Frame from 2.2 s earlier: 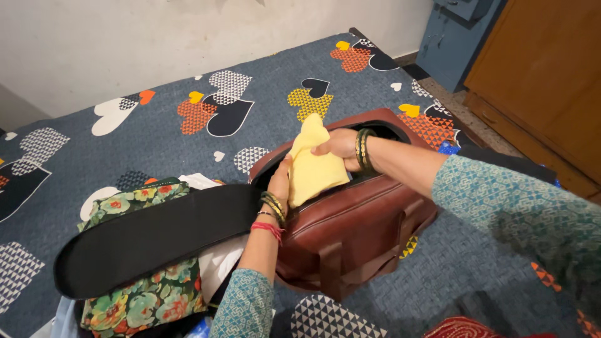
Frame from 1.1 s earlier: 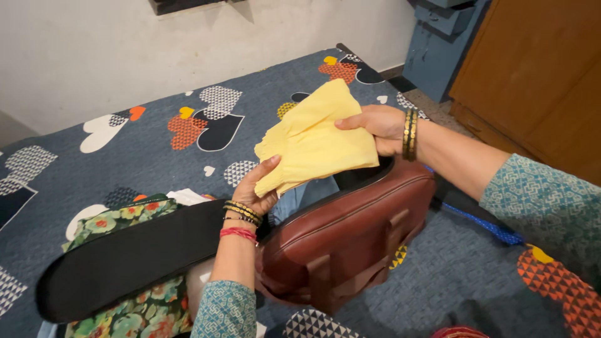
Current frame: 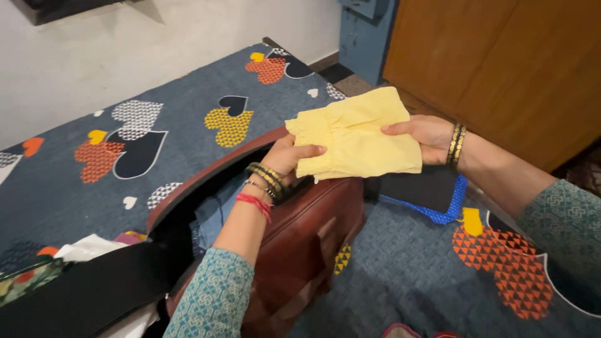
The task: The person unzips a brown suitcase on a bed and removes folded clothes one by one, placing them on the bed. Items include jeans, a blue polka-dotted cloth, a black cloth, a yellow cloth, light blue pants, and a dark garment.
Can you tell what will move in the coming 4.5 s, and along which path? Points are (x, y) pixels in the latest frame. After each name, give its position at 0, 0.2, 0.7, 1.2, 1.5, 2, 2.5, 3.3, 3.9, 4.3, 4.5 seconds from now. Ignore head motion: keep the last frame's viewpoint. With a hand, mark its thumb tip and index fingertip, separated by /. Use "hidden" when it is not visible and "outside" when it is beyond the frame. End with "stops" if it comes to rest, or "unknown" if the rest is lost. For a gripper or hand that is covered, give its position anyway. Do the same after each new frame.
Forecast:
folded yellow cloth: (357, 136) (385, 137) (420, 155) (419, 165) (414, 159) stops
left hand: (321, 150)/(326, 137) (359, 144)/(356, 131) (394, 155)/(382, 142) (407, 180)/(413, 165) (407, 188)/(412, 169) (393, 164)/(392, 150) (316, 152)/(315, 139) (210, 219)/(208, 206) (225, 221)/(211, 203) (205, 197)/(209, 191) (201, 192)/(213, 192)
right hand: (385, 130)/(370, 133) (413, 133)/(400, 138) (441, 157)/(433, 154) (433, 189)/(435, 164) (427, 189)/(428, 168) (392, 162)/(393, 150) (324, 149)/(316, 135) (248, 193)/(255, 191) (232, 206)/(245, 196) (199, 195)/(199, 191) (197, 190)/(194, 188)

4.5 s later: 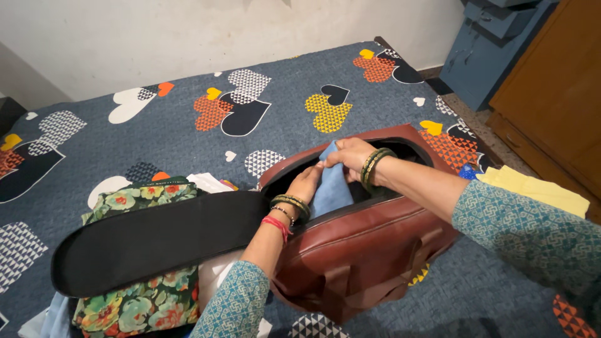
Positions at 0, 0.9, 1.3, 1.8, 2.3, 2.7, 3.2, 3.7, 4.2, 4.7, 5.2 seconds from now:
folded light blue pants: (332, 186) (330, 188) (330, 187) (325, 189) (344, 166) (380, 156) (422, 153) (469, 153) (536, 168) (557, 191) (544, 199)
left hand: (319, 165)/(323, 168) (315, 175)/(327, 185) (319, 187)/(319, 191) (310, 185)/(312, 187) (314, 166)/(313, 167) (339, 152)/(331, 142) (377, 153)/(355, 131) (422, 150)/(399, 128) (484, 157)/(461, 137) (511, 166)/(501, 150) (512, 213)/(519, 193)
right hand: (327, 161)/(324, 158) (331, 159)/(329, 155) (341, 179)/(332, 175) (345, 172)/(335, 166) (365, 146)/(353, 138) (403, 139)/(391, 124) (453, 135)/(437, 123) (507, 138)/(490, 128) (579, 157)/(561, 148) (586, 186)/(574, 179) (559, 221)/(554, 202)

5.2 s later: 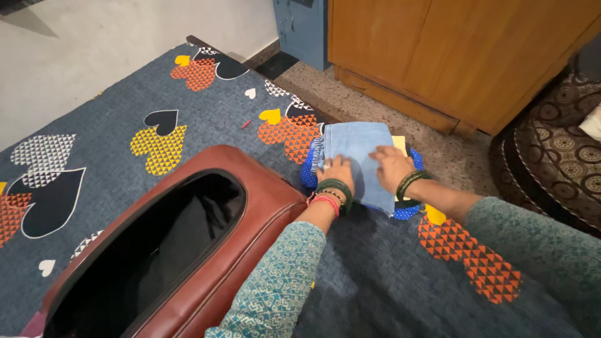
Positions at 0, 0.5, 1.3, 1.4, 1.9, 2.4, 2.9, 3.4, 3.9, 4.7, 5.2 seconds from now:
left hand: (347, 181)/(347, 159) (351, 191)/(346, 166) (344, 177)/(336, 149) (342, 176)/(336, 149) (325, 180)/(320, 149) (304, 204)/(293, 165) (239, 218)/(232, 180) (162, 252)/(159, 227) (140, 279)/(136, 251) (189, 291)/(176, 266) (173, 269)/(169, 253)
right hand: (382, 170)/(373, 155) (369, 192)/(363, 163) (344, 172)/(341, 146) (341, 172)/(339, 146) (330, 177)/(326, 145) (306, 194)/(298, 159) (251, 211)/(237, 174) (172, 253)/(160, 216) (179, 232)/(173, 219) (198, 237)/(212, 195) (180, 260)/(166, 230)

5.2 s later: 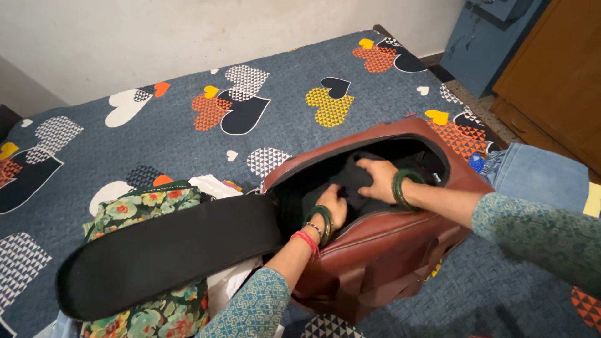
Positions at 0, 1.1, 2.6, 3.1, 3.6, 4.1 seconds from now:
folded black cloth: (350, 184) (358, 183) (357, 163) (361, 148) (361, 124) (361, 123)
left hand: (342, 199)/(338, 187) (343, 180)/(350, 176) (320, 166)/(329, 176) (318, 160)/(338, 164) (302, 162)/(340, 171) (296, 157)/(307, 151)
right hand: (360, 193)/(356, 166) (372, 150)/(366, 167) (363, 157)/(354, 146) (363, 141)/(351, 129) (366, 116)/(351, 103) (399, 109)/(383, 98)

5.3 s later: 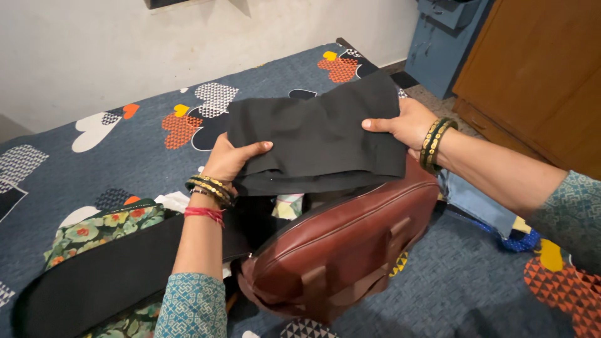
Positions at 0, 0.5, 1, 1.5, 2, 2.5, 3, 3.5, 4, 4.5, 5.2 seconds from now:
folded black cloth: (317, 139) (353, 138) (393, 133) (435, 132) (495, 135) (520, 154) (496, 175) stops
left hand: (268, 147)/(264, 134) (306, 144)/(296, 131) (346, 134)/(311, 86) (389, 126)/(389, 105) (442, 116)/(453, 100) (477, 130)/(487, 116) (489, 191)/(491, 173) (477, 209)/(486, 185) (481, 208)/(486, 185) (483, 197)/(481, 176) (446, 159)/(447, 145)
right hand: (365, 124)/(360, 112) (401, 126)/(399, 119) (445, 125)/(442, 112) (488, 125)/(486, 109) (548, 134)/(551, 122) (564, 164)/(572, 153) (503, 210)/(503, 180) (497, 217)/(491, 187) (494, 216)/(490, 188) (477, 206)/(479, 179) (453, 167)/(454, 140)

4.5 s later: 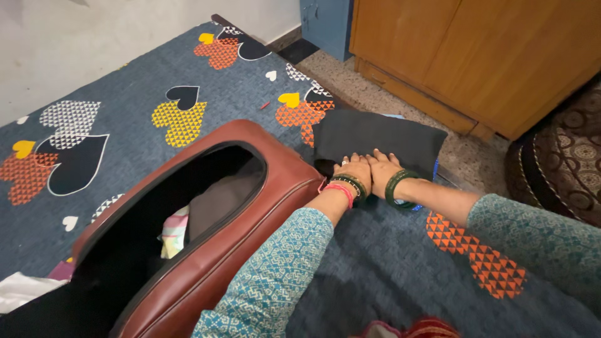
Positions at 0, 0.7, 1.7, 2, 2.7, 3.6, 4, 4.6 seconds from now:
dark brown garment: (219, 203) (219, 203) (219, 203) (219, 203) (219, 203) (231, 208) (225, 209) (224, 209)
left hand: (366, 177)/(362, 154) (315, 153)/(314, 136) (177, 244)/(178, 234) (195, 246)/(183, 229) (207, 248)/(205, 233) (196, 223)/(200, 228) (191, 218)/(197, 223) (206, 222)/(199, 219)
right hand: (366, 185)/(364, 156) (324, 159)/(319, 129) (220, 195)/(213, 181) (220, 228)/(212, 198) (212, 273)/(201, 216) (229, 252)/(219, 207) (204, 200)/(223, 195) (214, 211)/(222, 203)

